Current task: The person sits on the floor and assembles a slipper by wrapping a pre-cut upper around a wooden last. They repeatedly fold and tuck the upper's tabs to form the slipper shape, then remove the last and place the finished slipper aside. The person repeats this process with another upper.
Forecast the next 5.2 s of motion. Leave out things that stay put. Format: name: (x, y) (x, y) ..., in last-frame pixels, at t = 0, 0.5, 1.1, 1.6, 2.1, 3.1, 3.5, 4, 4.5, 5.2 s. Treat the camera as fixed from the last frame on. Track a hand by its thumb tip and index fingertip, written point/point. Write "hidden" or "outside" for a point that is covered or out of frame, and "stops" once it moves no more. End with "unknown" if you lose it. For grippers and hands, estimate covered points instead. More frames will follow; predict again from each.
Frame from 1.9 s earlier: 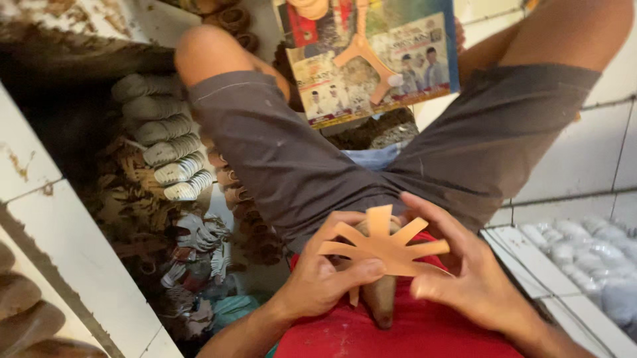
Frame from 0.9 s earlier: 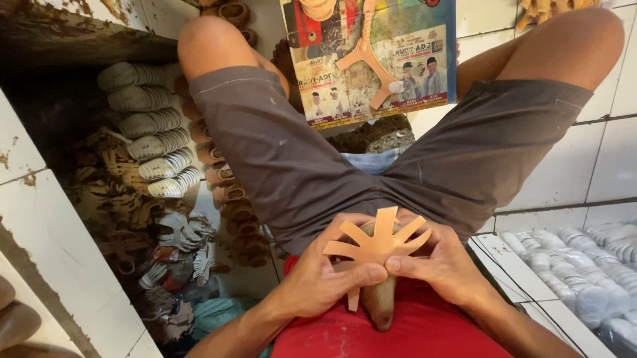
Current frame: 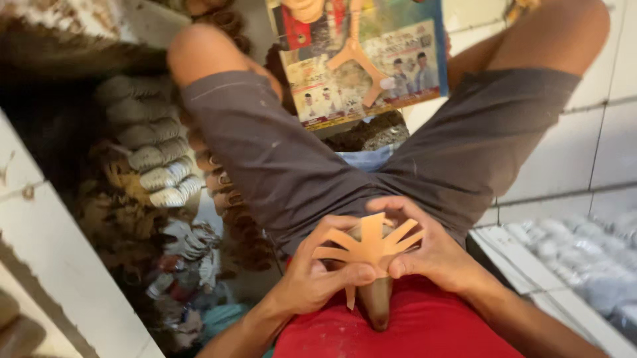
wooden shoe last: (374, 291) (365, 293) (376, 285) (375, 282) (371, 289) (358, 296) (353, 302) (351, 304) (356, 311) (383, 296)
tan fan-shaped slipper upper: (369, 249) (348, 258) (378, 237) (373, 234) (363, 253) (339, 260) (333, 272) (325, 275) (336, 285) (390, 248)
left hand: (368, 271)/(363, 229) (341, 277)/(331, 231) (374, 259)/(369, 218) (370, 261)/(370, 220) (357, 274)/(351, 231) (327, 275)/(322, 235) (331, 290)/(343, 244) (321, 296)/(333, 247) (334, 308)/(336, 252) (394, 277)/(393, 222)
right hand: (393, 268)/(377, 215) (387, 255)/(380, 254) (389, 266)/(392, 200) (387, 250)/(381, 235) (387, 265)/(376, 231) (381, 253)/(373, 259) (369, 264)/(359, 262) (360, 263)/(359, 261) (356, 277)/(368, 266) (401, 269)/(388, 234)

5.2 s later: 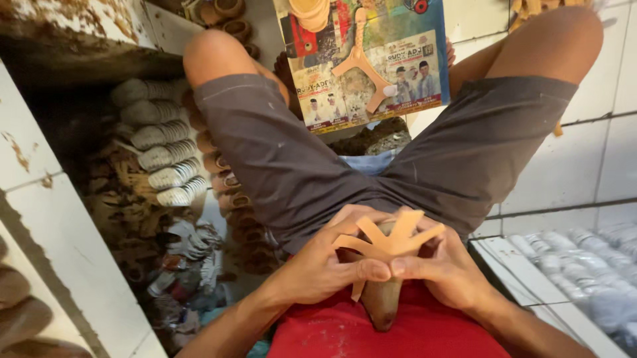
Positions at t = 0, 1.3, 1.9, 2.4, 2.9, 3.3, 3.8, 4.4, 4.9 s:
wooden shoe last: (380, 292) (366, 237) (419, 283) (422, 287) (375, 280) (371, 278) (374, 280) (375, 288) (371, 289)
tan fan-shaped slipper upper: (388, 246) (369, 192) (436, 252) (425, 287) (381, 246) (377, 238) (382, 250) (388, 261) (379, 261)
left hand: (390, 271)/(391, 220) (338, 197)/(351, 187) (401, 236)/(404, 238) (392, 269)/(425, 197) (349, 241)/(353, 188) (368, 240)/(366, 214) (376, 248)/(372, 220) (385, 264)/(376, 230) (375, 269)/(370, 232)
right hand: (399, 268)/(387, 234) (378, 212)/(370, 173) (468, 254)/(447, 231) (456, 298)/(434, 251) (379, 269)/(378, 181) (375, 262)/(376, 184) (400, 235)/(384, 198) (387, 220)/(395, 221) (391, 227)/(385, 209)

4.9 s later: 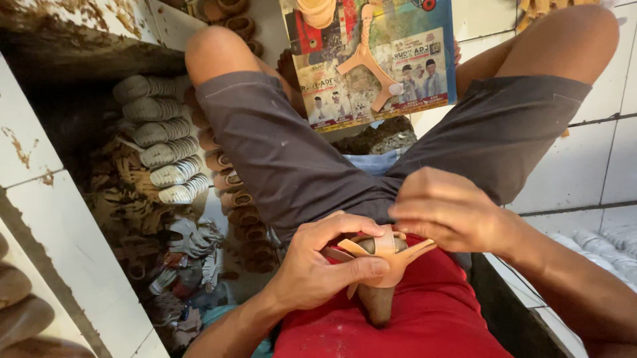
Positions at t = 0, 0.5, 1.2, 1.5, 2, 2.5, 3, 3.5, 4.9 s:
wooden shoe last: (377, 290) (377, 292) (382, 303) (377, 287) (364, 283) (369, 295) (372, 284) (376, 291) (397, 297)
tan fan-shaped slipper upper: (386, 263) (387, 266) (391, 304) (386, 269) (353, 258) (362, 273) (373, 257) (380, 269) (398, 280)
left hand: (381, 270)/(377, 233) (384, 272)/(381, 237) (384, 329)/(377, 287) (379, 288)/(369, 242) (335, 258)/(333, 227) (348, 283)/(347, 243) (364, 258)/(363, 227) (372, 275)/(371, 238) (382, 261)/(429, 208)
right hand: (398, 227)/(393, 209) (407, 246)/(394, 234) (415, 304)/(402, 285) (417, 258)/(390, 245) (377, 227)/(368, 228) (382, 246)/(348, 215) (414, 248)/(399, 217) (395, 240)/(393, 244) (438, 283)/(427, 185)

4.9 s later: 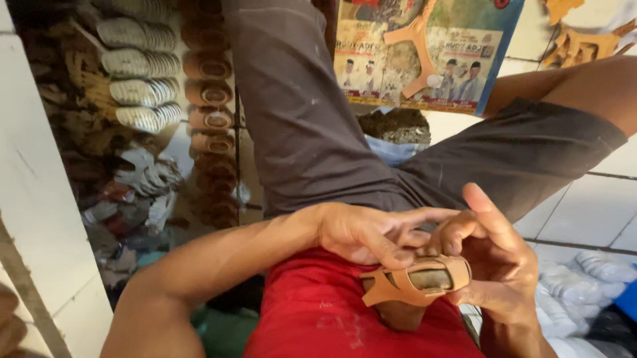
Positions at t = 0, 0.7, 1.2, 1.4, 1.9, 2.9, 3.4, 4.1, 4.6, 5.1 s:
wooden shoe last: (408, 300) (400, 296) (400, 281) (401, 216) (436, 148) (444, 129) (335, 98) (394, 40) (378, 35) (375, 39)
tan fan-shaped slipper upper: (413, 283) (409, 275) (405, 269) (412, 190) (451, 118) (440, 81) (312, 55) (410, 24) (392, 17) (389, 10)
tan heel strap piece: hidden hidden hidden hidden hidden hidden hidden hidden outside (630, 125)
Y-shaped braided strap piece: (416, 32) (416, 32) (416, 32) (416, 32) (416, 32) (416, 32) (416, 32) (469, 5) (454, 11) (454, 11)
left hand: (407, 261)/(463, 219) (414, 246)/(406, 247) (420, 255)/(436, 247) (436, 184)/(436, 160) (474, 56)/(503, 73) outside/(505, 47) (325, 82)/(331, 54) (425, 30)/outside (405, 55)/outside (408, 56)/(411, 6)
right hand: (455, 296)/(470, 195) (438, 291)/(473, 182) (441, 264)/(451, 175) (447, 177)/(416, 157) (429, 160)/(398, 155) (437, 146)/(483, 127) (398, 129)/(414, 94) outside outside (573, 100)/(600, 97)

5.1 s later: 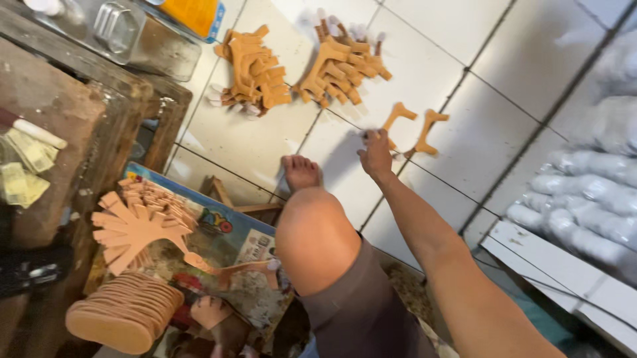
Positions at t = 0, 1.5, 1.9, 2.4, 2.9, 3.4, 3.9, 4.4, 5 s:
wooden shoe last: (225, 328) (225, 328) (225, 328) (225, 328) (225, 328) (225, 328) (210, 323) (228, 308) (235, 335)
tan fan-shaped slipper upper: (210, 311) (210, 311) (210, 311) (210, 311) (210, 311) (210, 311) (199, 306) (211, 295) (201, 339)
tan heel strap piece: (391, 121) outside outside outside outside outside outside outside outside
left hand: (236, 315)/(197, 313) outside outside outside outside outside (199, 343)/(147, 356) (203, 339)/(185, 327) outside
right hand: (349, 143)/(359, 115) outside outside outside outside outside outside outside outside

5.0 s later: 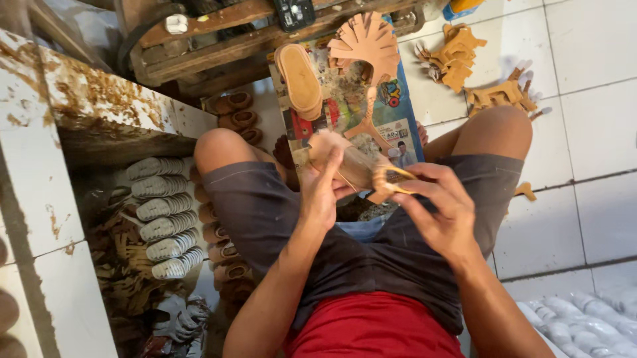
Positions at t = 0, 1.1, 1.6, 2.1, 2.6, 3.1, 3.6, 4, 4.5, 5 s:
wooden shoe last: (350, 166) (361, 198) (359, 194) (360, 184) (350, 197) (351, 187) (348, 204) (370, 165) (389, 148) (272, 169)
tan fan-shaped slipper upper: (326, 149) (331, 183) (325, 179) (331, 175) (317, 186) (320, 177) (316, 192) (348, 148) (381, 130) (263, 189)
tan heel strap piece: (388, 181) (376, 198) (378, 202) (373, 191) (365, 202) (364, 193) (362, 206) (388, 167) (404, 159) (273, 176)
left hand: (337, 151)/(343, 147) (363, 216)/(345, 175) (355, 202)/(356, 191) (344, 192)/(350, 177) (349, 217)/(343, 200) (336, 190)/(346, 183) (349, 229)/(334, 187) (371, 197)/(350, 171) (380, 183)/(366, 171) (260, 192)/(244, 185)
right hand: (398, 196)/(407, 182) (371, 227)/(388, 198) (368, 224)/(383, 191) (374, 206)/(382, 175) (360, 229)/(376, 194) (365, 208)/(375, 179) (357, 234)/(375, 203) (392, 182)/(396, 163) (414, 173)/(405, 169) (296, 199)/(291, 171)

